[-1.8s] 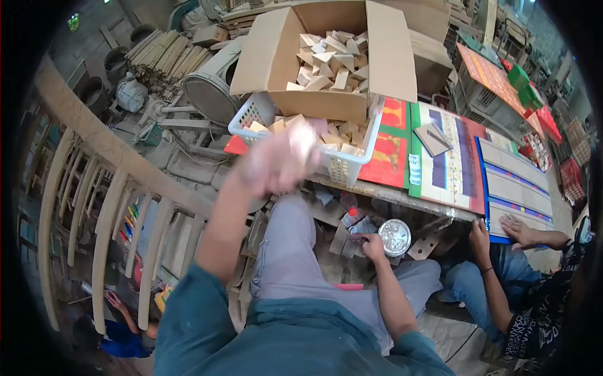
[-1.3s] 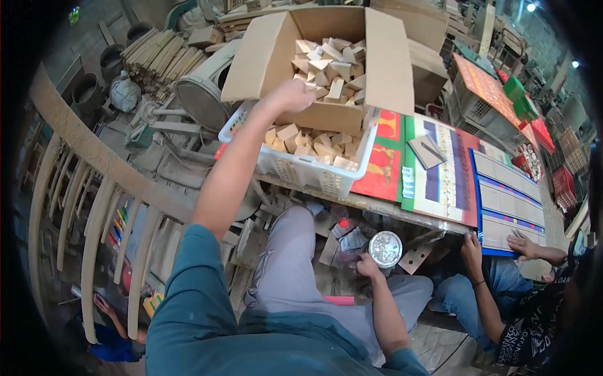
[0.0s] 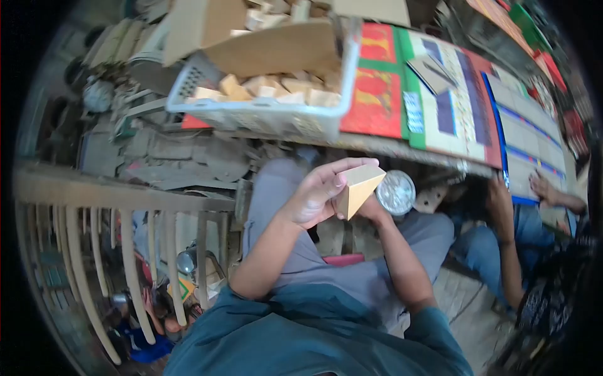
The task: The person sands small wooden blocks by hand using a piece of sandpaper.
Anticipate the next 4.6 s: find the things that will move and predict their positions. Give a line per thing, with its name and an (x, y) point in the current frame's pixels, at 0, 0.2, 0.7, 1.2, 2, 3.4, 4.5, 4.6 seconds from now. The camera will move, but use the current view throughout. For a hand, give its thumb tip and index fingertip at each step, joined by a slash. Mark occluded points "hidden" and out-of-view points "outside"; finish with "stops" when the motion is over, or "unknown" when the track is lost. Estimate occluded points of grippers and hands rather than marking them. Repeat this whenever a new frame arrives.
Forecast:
triangular wooden block: (361, 186) (373, 191) (378, 175) (374, 175) (371, 172) (361, 170) (374, 181) (375, 178)
piece of sandpaper: (367, 190) (383, 180) (387, 181) (382, 177) (389, 172) (378, 179) (388, 175) (384, 174)
left hand: (339, 173)/(371, 161) (367, 190)/(376, 187) (382, 184)/(379, 167) (374, 184)/(375, 167) (373, 178)/(372, 164) (366, 177)/(366, 164) (378, 188)/(379, 171) (378, 187)/(379, 170)
right hand: (349, 196)/(341, 181) (380, 196)/(378, 176) (383, 197)/(390, 171) (385, 180)/(377, 173) (391, 174)/(389, 165) (388, 174)/(378, 190) (387, 172)/(381, 166) (385, 171)/(379, 166)

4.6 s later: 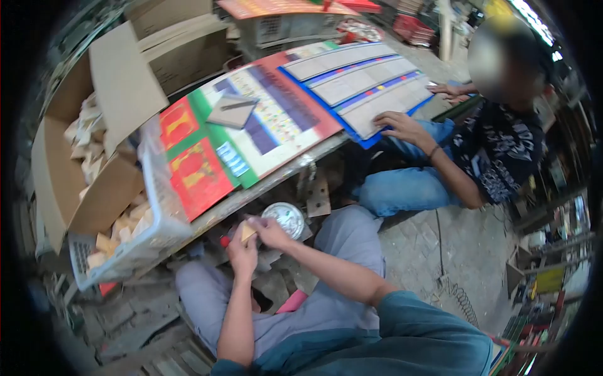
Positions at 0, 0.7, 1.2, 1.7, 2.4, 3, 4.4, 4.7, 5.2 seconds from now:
triangular wooden block: (247, 231) (239, 237) (245, 238) (228, 236) (239, 236) (225, 236) hidden hidden (248, 237)
piece of sandpaper: (253, 221) (247, 229) (245, 226) (241, 233) (243, 227) (237, 233) (228, 227) (235, 226) (248, 224)
left hand: (254, 236)/(244, 223) (245, 238)/(236, 229) (251, 240)/(245, 232) (235, 235)/(228, 227) (245, 239)/(240, 231) (230, 237)/(225, 230) (228, 237)/(223, 235) (239, 239)/(233, 232) (256, 236)/(245, 226)
right hand: (250, 219)/(245, 218) (247, 226)/(242, 232) (247, 223)/(239, 230) (243, 228)/(236, 234) (245, 225)/(238, 229) (239, 231)/(231, 229) (226, 233)/(226, 230) (239, 238)/(239, 236) (246, 224)/(246, 224)

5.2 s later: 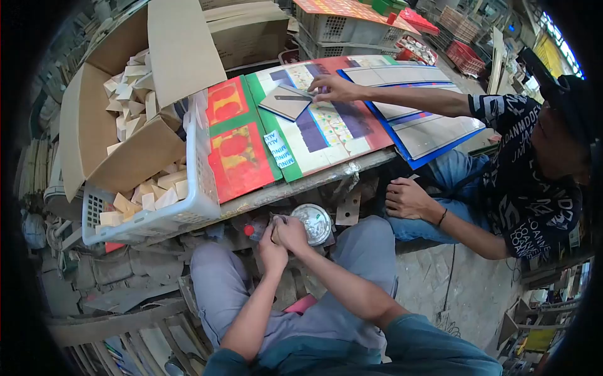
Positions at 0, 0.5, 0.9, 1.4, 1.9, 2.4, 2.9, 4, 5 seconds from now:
triangular wooden block: (275, 232) (270, 235) (260, 229) (258, 228) (261, 228) (257, 228) (259, 229) (261, 228) (274, 233)
piece of sandpaper: (278, 219) (275, 221) (265, 221) (262, 220) (262, 220) (259, 218) (260, 220) (264, 214) (270, 215)
left hand: (284, 233)/(275, 220) (279, 235)/(269, 224) (265, 231)/(254, 221) (264, 228)/(255, 218) (273, 227)/(255, 218) (261, 229)/(250, 217) (265, 229)/(254, 222) (266, 227)/(259, 217) (276, 233)/(269, 216)
right hand: (277, 218)/(276, 218) (272, 222)/(273, 222) (267, 222)/(264, 221) (266, 221)/(263, 219) (266, 220)/(265, 220) (263, 219)/(258, 221) (264, 220)/(259, 222) (267, 217)/(262, 214) (273, 215)/(265, 215)

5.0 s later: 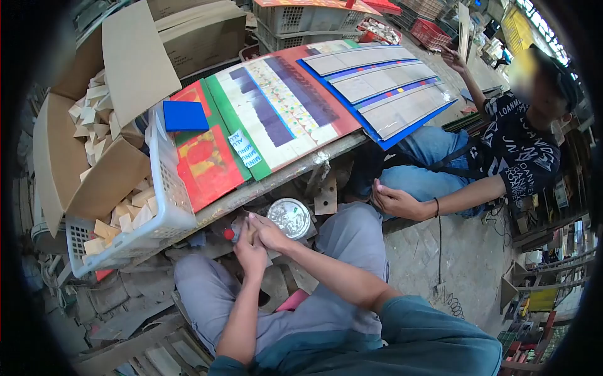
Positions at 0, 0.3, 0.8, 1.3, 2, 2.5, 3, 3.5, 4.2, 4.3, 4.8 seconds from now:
triangular wooden block: (253, 233) (240, 228) (258, 229) (254, 226) (247, 224) (251, 222) (251, 224) (242, 225) (251, 226) (244, 226) (257, 236)
left hand: (255, 233)/(245, 217) (245, 229)/(235, 217) (261, 231)/(251, 212) (260, 228)/(246, 210) (255, 227)/(242, 211) (258, 227)/(244, 211) (258, 226)/(246, 210) (245, 225)/(233, 214) (255, 231)/(245, 218) (248, 229)/(238, 215) (230, 228)/(229, 214)
right hand: (249, 215)/(242, 216) (248, 218)/(239, 215) (254, 207)/(247, 217) (253, 210)/(247, 208) (247, 216)/(247, 205) (255, 208)/(249, 207) (255, 208)/(253, 204) (250, 216)/(241, 215) (252, 213)/(244, 214) (248, 216)/(241, 215) (251, 221)/(249, 219)

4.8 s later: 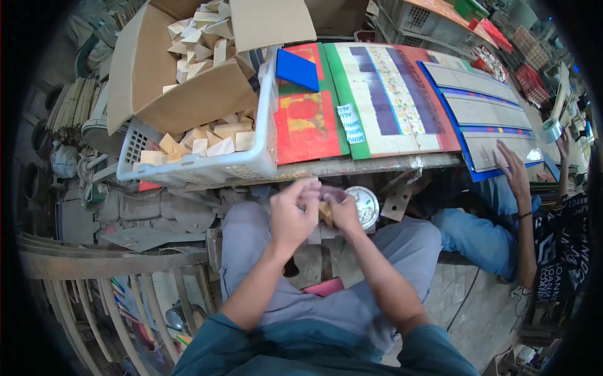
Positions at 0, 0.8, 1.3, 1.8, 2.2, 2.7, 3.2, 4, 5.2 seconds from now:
triangular wooden block: (325, 211) (310, 229) stops
piece of sandpaper: (331, 194) (305, 216) stops
left hand: (312, 194)/(316, 180) (313, 87)/(303, 87) (314, 74)/(310, 80) (309, 65)/(309, 69) (307, 65)/(308, 70) (317, 70)/(314, 73) (330, 73)/(312, 71) (332, 73)/(315, 74) (332, 72)/(318, 70)
right hand: (326, 195)/(324, 192) (310, 216)/(306, 213) stops

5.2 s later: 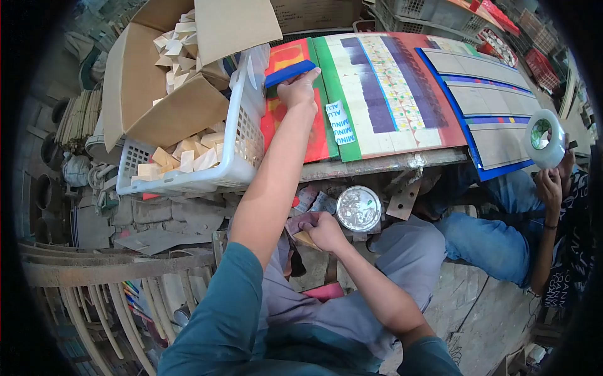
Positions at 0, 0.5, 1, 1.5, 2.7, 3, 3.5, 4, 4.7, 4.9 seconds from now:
piece of sandpaper: (300, 224) (299, 223) (300, 224) (300, 223) (301, 223) (302, 222) (300, 224) (302, 222) (303, 221) (315, 210)
small square blue and gray board: (290, 72) (290, 73) (290, 72) (293, 73) (378, 79) (385, 80) (380, 80) stops
left hand: (317, 68)/(302, 67) (316, 70)/(299, 68) (314, 68)/(298, 69) (309, 67)/(298, 69) (361, 91)/(361, 76) (378, 94)/(374, 72) (350, 89)/(341, 73) (349, 91)/(347, 85) (355, 105)/(352, 89) (332, 246)/(323, 226)

